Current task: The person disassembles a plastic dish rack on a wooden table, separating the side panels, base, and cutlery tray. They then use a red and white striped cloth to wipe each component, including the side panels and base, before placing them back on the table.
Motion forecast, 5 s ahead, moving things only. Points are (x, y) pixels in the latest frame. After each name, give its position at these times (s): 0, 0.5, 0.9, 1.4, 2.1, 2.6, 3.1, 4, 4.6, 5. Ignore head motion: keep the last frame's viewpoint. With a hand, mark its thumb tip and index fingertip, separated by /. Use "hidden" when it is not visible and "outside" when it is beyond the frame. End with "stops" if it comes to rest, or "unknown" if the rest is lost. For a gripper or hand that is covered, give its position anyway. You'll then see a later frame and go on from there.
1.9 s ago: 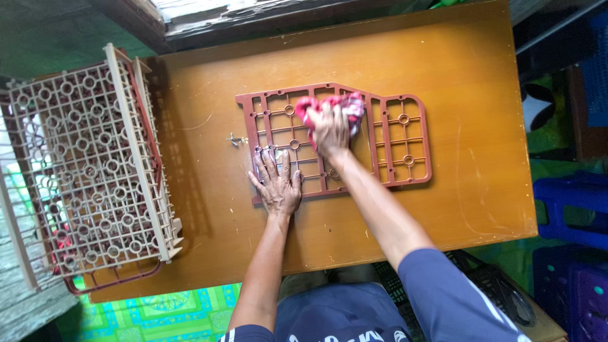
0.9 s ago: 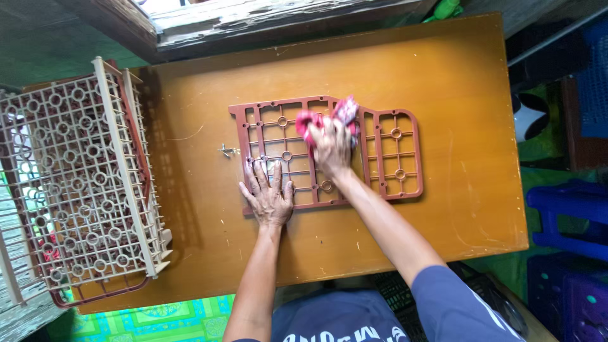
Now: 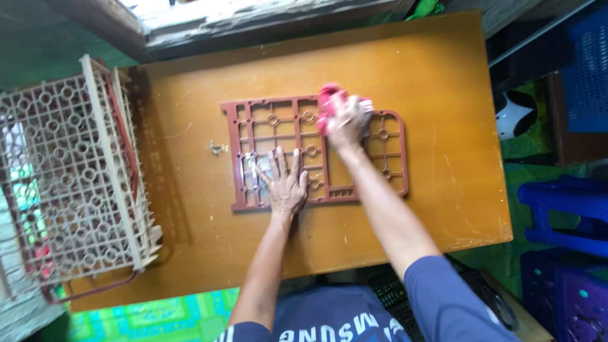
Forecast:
red and white striped cloth: (341, 109) (358, 121) (371, 165) (366, 139) (379, 131) (359, 112) (388, 137) (382, 157) (383, 124) (408, 132)
right hand: (338, 113)/(335, 99) (349, 127)/(347, 118) (360, 167)/(361, 156) (356, 144)/(355, 133) (373, 129)/(375, 121) (352, 113)/(346, 106) (381, 139)/(378, 127) (370, 164)/(367, 147) (372, 125)/(370, 111) (399, 131)/(396, 123)

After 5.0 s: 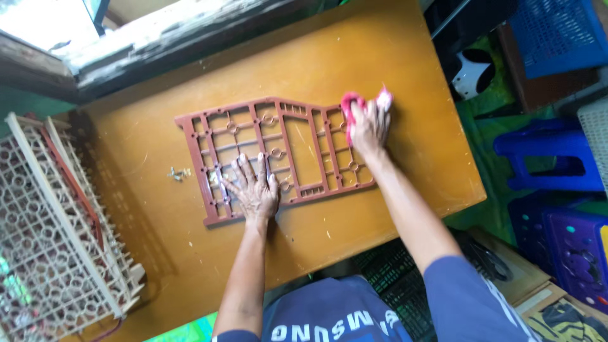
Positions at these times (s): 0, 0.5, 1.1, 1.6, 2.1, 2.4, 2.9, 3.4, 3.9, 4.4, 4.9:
reddish-brown plastic side panel: (278, 155) (267, 148) (269, 148) (267, 149) (268, 149) (268, 149) (268, 149) (268, 149) (265, 144) (264, 146) (269, 145)
red and white striped cloth: (365, 114) (372, 139) (325, 169) (313, 172) (315, 177) (300, 156) (287, 136) (293, 146) (324, 136) (299, 106) (300, 96)
left hand: (272, 177)/(259, 155) (270, 167)/(251, 150) (268, 182)/(249, 163) (266, 182)/(248, 164) (267, 184)/(248, 165) (267, 184)/(250, 166) (268, 182)/(252, 164) stops
right hand: (356, 115)/(352, 108) (362, 135)/(369, 125) (314, 178)/(309, 172) (304, 183)/(294, 171) (304, 189)/(297, 180) (289, 167)/(282, 158) (277, 141)/(268, 127) (285, 152)/(277, 142) (312, 147)/(305, 135) (290, 113)/(280, 99) (292, 99)/(285, 87)

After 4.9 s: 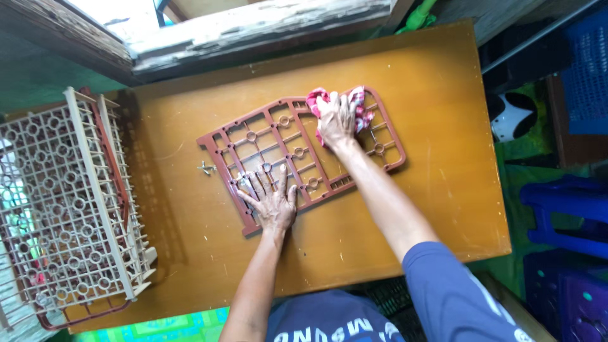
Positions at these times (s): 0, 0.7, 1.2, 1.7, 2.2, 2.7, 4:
red and white striped cloth: (338, 110) (370, 107) (368, 151) (390, 159) (372, 183) (385, 177) (357, 184)
left hand: (295, 187)/(283, 167) (294, 187)/(282, 167) (293, 186)/(279, 165) (293, 188)/(279, 166) (292, 190)/(278, 167) (291, 190)/(273, 169) (236, 174)/(221, 168)
right hand: (329, 112)/(325, 100) (367, 103)/(365, 90) (367, 155)/(364, 140) (379, 162)/(387, 143) (364, 182)/(367, 171) (374, 172)/(384, 160) (351, 170)/(358, 161)

